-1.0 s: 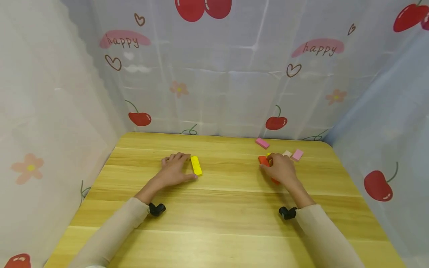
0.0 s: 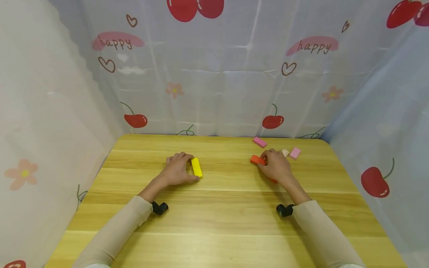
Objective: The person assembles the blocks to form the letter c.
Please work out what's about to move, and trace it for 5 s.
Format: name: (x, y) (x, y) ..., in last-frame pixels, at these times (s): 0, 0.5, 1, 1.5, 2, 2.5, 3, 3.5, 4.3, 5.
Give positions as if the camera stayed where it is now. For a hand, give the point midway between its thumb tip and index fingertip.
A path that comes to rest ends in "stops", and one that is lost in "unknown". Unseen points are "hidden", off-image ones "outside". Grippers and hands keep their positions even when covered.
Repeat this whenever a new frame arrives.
long yellow block: (196, 167) (201, 171) (201, 177) stops
orange-red block: (258, 160) (251, 160) (241, 159) (234, 161) (227, 160) (224, 160) (218, 160) (214, 160) (210, 160) (207, 160)
left hand: (199, 168) (203, 172) (204, 177) stops
right hand: (262, 162) (255, 160) (245, 160) (237, 161) (230, 160) (227, 159) (221, 159) (217, 160) (214, 158) (211, 158)

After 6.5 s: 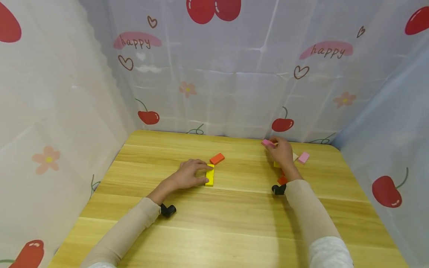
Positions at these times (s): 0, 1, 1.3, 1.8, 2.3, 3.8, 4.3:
bright pink block: (268, 143) (268, 144) (268, 145) (269, 144) (268, 144) (261, 149) (258, 150)
right hand: (269, 143) (275, 147) (275, 147) (277, 146) (275, 146) (267, 148) (264, 150)

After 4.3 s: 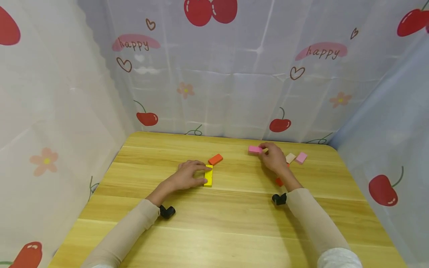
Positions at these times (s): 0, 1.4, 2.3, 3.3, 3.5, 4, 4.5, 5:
bright pink block: (255, 150) (240, 153) (233, 154) (229, 154) stops
right hand: (261, 150) (246, 152) (238, 153) (235, 154) (235, 155) (235, 155) (237, 155) (251, 156)

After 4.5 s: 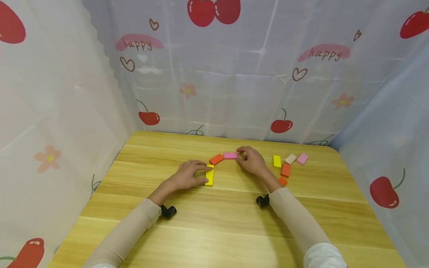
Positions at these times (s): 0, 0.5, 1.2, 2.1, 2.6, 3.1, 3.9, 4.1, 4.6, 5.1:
short yellow block: (277, 161) (277, 161) (277, 161) (277, 160) (276, 159) (275, 159) (270, 159) (269, 158) (266, 158) (263, 158)
right hand: (238, 155) (252, 156) (277, 161) (278, 162) (280, 163) (280, 162) (274, 162) (273, 161) (271, 160) (268, 160)

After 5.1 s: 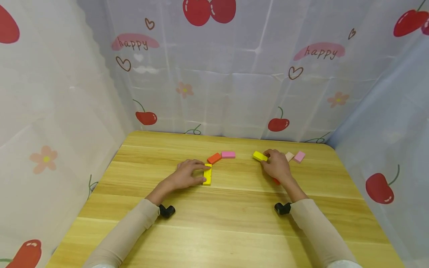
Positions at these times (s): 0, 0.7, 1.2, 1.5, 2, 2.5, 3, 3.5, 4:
short yellow block: (260, 156) (255, 156) (252, 156) (250, 156) (247, 156) (245, 156) stops
right hand: (265, 158) (260, 158) (257, 157) (255, 158) (252, 158) (250, 157) stops

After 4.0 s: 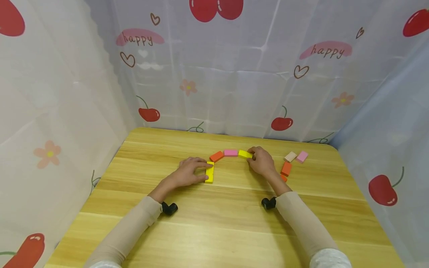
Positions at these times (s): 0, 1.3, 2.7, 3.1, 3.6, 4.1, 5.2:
orange-red block: (286, 169) hidden (290, 170) (292, 169) (290, 169) (285, 171) (273, 174)
right hand: (249, 156) (278, 161) (294, 170) (295, 170) (293, 170) (288, 172) (276, 176)

